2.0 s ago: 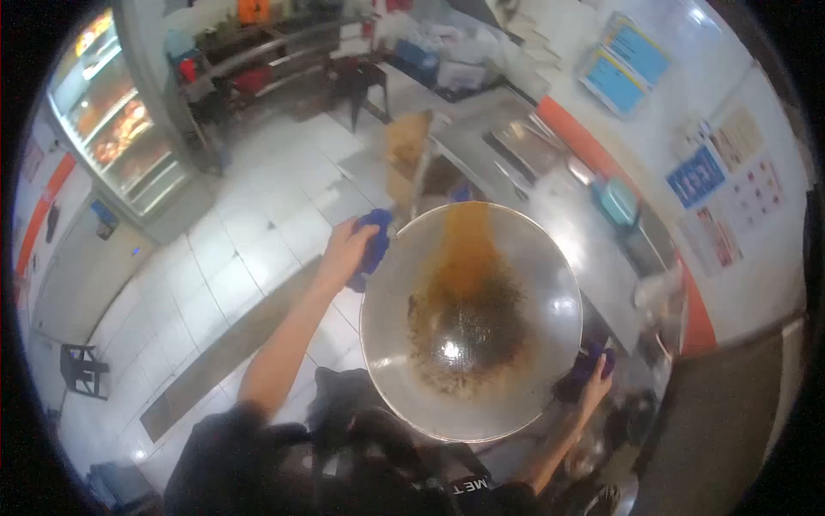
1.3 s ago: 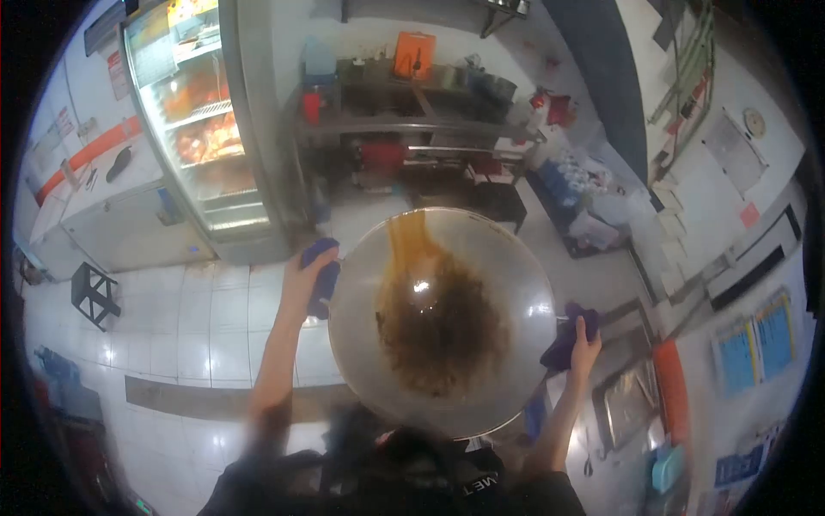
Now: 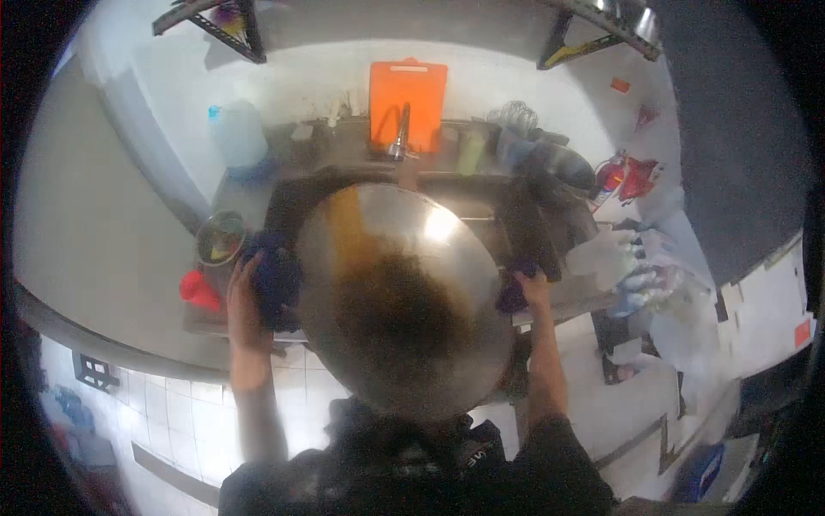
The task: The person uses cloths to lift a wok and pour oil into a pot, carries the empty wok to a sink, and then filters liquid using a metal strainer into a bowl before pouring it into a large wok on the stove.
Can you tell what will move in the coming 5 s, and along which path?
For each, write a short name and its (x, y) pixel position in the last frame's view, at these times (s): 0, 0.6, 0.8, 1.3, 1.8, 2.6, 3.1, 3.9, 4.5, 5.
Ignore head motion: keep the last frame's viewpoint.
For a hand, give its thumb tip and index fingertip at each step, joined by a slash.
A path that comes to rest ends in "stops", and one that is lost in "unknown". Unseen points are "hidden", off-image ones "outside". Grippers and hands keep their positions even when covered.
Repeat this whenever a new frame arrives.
stained steel wok: (405, 302) (467, 239) (490, 220) (492, 242) (466, 254) stops
blue cloth: (272, 277) (510, 147) (511, 156) (489, 208) (466, 274) (406, 281) (362, 335) (349, 351) (362, 426) (375, 475)
dark purple cloth: (518, 286) (540, 216) (563, 213) (560, 242) (552, 251) (426, 273) (391, 335) (378, 352) (393, 421) (402, 467)
left hand: (260, 258)/(268, 246) (499, 140)/(485, 136) (502, 149)/(484, 146) (480, 200)/(466, 202) (460, 267)/(449, 268) (422, 273)/(399, 277) (371, 333)/(354, 339) (348, 353)/(344, 346) (364, 426)/(357, 416) (373, 477)/(366, 465)
right hand: (515, 273)/(520, 263) (537, 219)/(543, 210) (561, 224)/(567, 215) (561, 243)/(565, 236) (555, 250)/(559, 243) (447, 254)/(427, 238) (408, 139)/(399, 145) (397, 143)/(401, 132) (414, 157)/(417, 144) (405, 161)/(415, 138)

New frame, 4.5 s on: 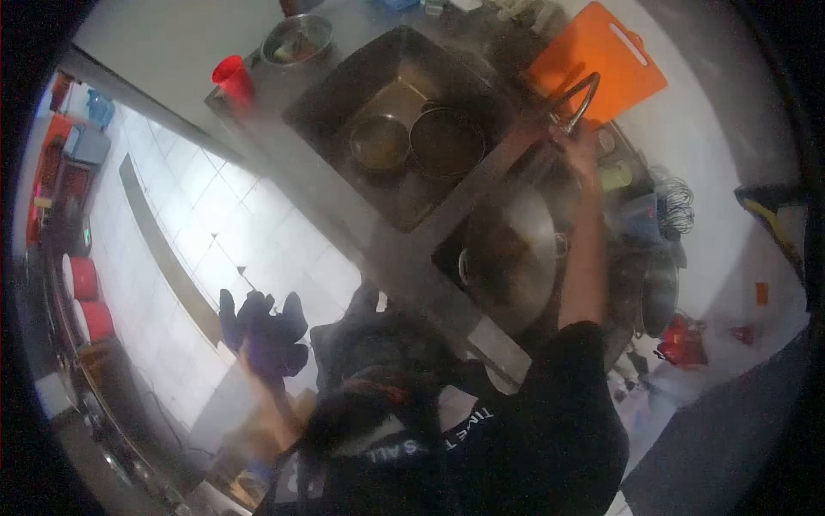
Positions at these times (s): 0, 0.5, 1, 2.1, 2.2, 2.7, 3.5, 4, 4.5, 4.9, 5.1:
blue cloth: (249, 325) (234, 362) (170, 406) (179, 506) outside outside stops
dark purple cloth: (275, 346) (257, 376) (184, 416) (173, 499) (183, 514) outside stops
chrome gooseneck faucet: (584, 95) (565, 101) hidden hidden hidden hidden hidden hidden hidden hidden hidden
left hand: (243, 332)/(253, 313) (224, 367)/(233, 349) (159, 415)/(163, 402) (170, 509)/(180, 515) outside outside (116, 469)/(118, 467) (117, 470)/(117, 468) stops
right hand: (551, 128)/(567, 119) (529, 128)/(567, 117) (273, 326)/(279, 306) (125, 403)/(124, 402) (130, 401)/(132, 402) (119, 392)/(120, 391) (104, 456)/(106, 453) (104, 454)/(106, 453) (102, 463)/(102, 461) (118, 478)/(118, 474) (120, 478)/(120, 473)

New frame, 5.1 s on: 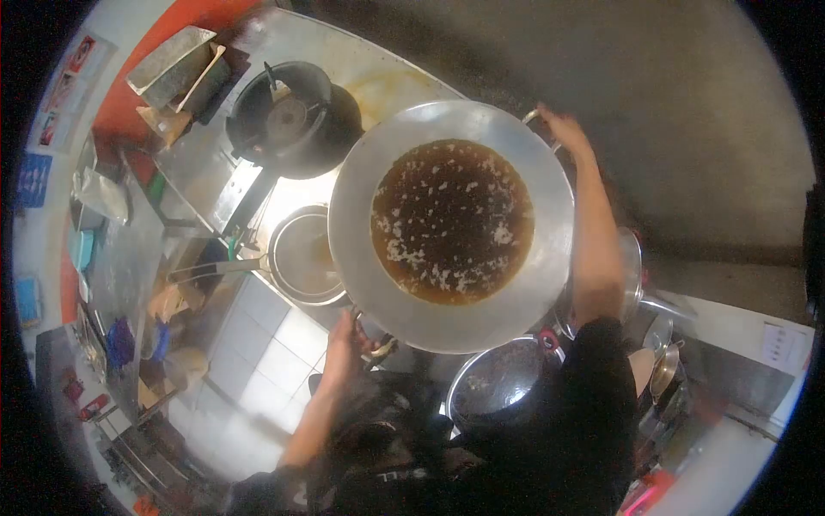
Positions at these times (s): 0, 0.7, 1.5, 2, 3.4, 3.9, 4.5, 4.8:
large steel mixing bowl: (498, 386) (498, 386) (498, 386) (496, 375) (508, 435) (540, 428) (554, 391) (553, 382)
left hand: (343, 311)/(359, 328) (352, 312)/(366, 329) (366, 370)/(368, 368) (457, 379)/(451, 370) (470, 436)/(467, 436) (463, 453)/(459, 455) (429, 400)/(432, 399) (419, 375)/(426, 379)
right hand: (539, 108)/(549, 118) (540, 107)/(554, 109) (494, 445)/(500, 446) (545, 415)/(548, 416) (561, 476)/(556, 470) (604, 466)/(595, 474) (641, 423)/(633, 436) (650, 410)/(642, 428)

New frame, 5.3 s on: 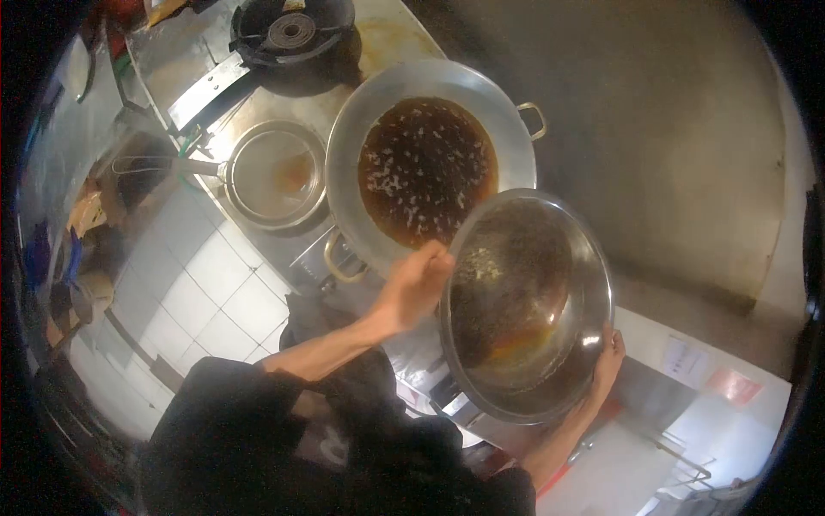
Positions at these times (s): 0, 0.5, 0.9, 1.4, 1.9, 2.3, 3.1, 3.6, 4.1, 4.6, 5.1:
large steel mixing bowl: (527, 306) (543, 285) (543, 281) (552, 295) (554, 303) (554, 308) (559, 315) (561, 316) (563, 317) stops
left hand: (448, 260)/(445, 266) (458, 240)/(448, 261) (457, 240)/(449, 260) (467, 257)/(455, 278) (473, 272)/(462, 290) (474, 278)/(464, 295) (475, 286)/(466, 301) (476, 291)/(471, 301) (474, 289)/(469, 305) stops
right hand: (611, 323)/(605, 343) (629, 293)/(624, 312) (630, 286)/(630, 306) (637, 299)/(634, 318) (641, 305)/(636, 322) (642, 307)/(639, 325) (648, 311)/(643, 324) (650, 312)/(647, 327) (654, 309)/(654, 327) (655, 309)/(656, 326) (663, 306)/(661, 325)

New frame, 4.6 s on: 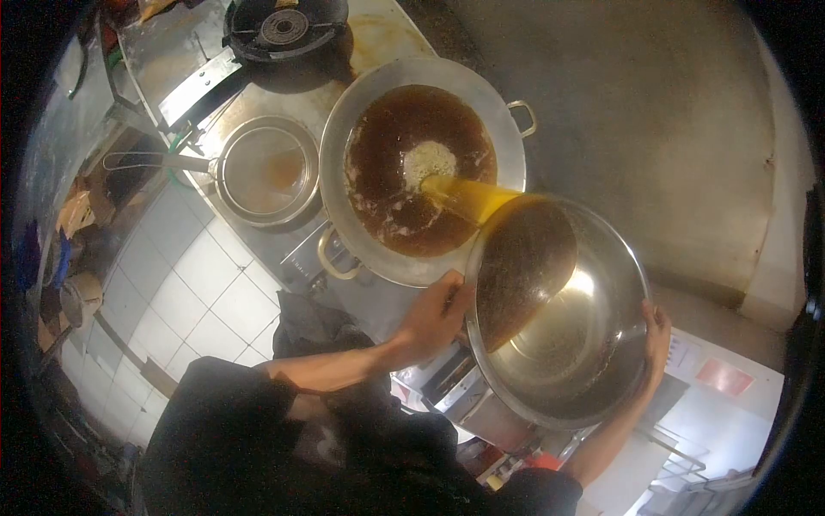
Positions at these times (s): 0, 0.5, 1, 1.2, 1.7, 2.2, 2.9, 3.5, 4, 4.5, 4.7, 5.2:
large steel mixing bowl: (558, 311) (562, 311) (564, 310) (564, 310) (567, 312) (569, 316) (497, 313) (453, 343) (441, 380) (414, 360) (413, 353) (416, 346)
left hand: (469, 288)/(469, 301) (472, 287)/(471, 302) (472, 288)/(468, 305) (471, 289)/(472, 303) (472, 293)/(467, 308) (474, 297)/(471, 311) (435, 268)/(428, 276) (436, 318)/(428, 310) (424, 363)/(419, 354) (396, 339)/(395, 329) (392, 336)/(391, 326) (333, 300)/(334, 294)
right hand: (647, 301)/(648, 318) (655, 298)/(653, 317) (657, 296)/(660, 317) (659, 294)/(662, 316) (664, 296)/(667, 318) (665, 297)/(669, 318) (568, 345)/(563, 359) (504, 391)/(491, 393) (489, 418)/(483, 416) (451, 401)/(443, 403) (450, 394)/(443, 395) (484, 377)/(493, 377)

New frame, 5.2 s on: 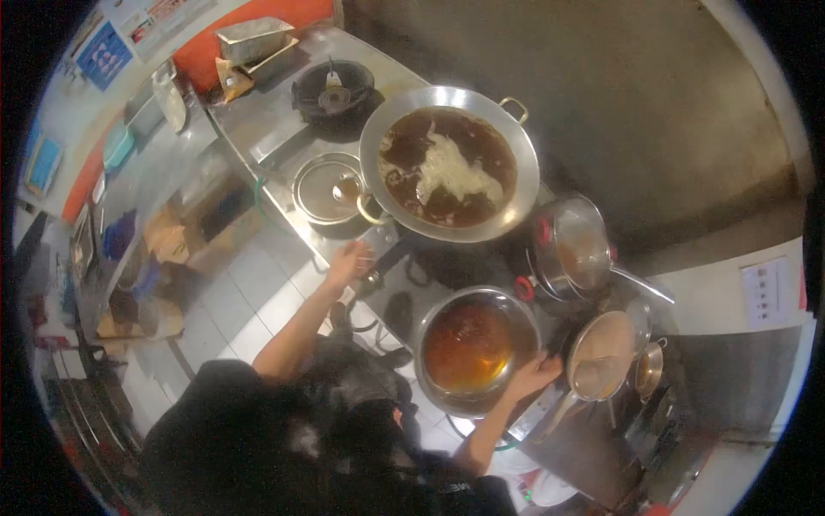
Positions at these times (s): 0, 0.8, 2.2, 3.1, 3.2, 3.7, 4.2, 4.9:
left hand: (366, 241)/(372, 248) (363, 204)/(362, 206) (366, 200)/(366, 210) (279, 250)/(283, 249) (261, 255)/(266, 254) (237, 249)/(240, 248) (230, 255)/(233, 254) (195, 279)/(197, 280)
right hand: (544, 353)/(557, 357) (516, 95)/(525, 95) (543, 96)/(553, 98) (355, 256)/(346, 256) (346, 275)/(335, 271) (350, 275)/(345, 270) (345, 270)/(347, 274) (340, 270)/(345, 280)

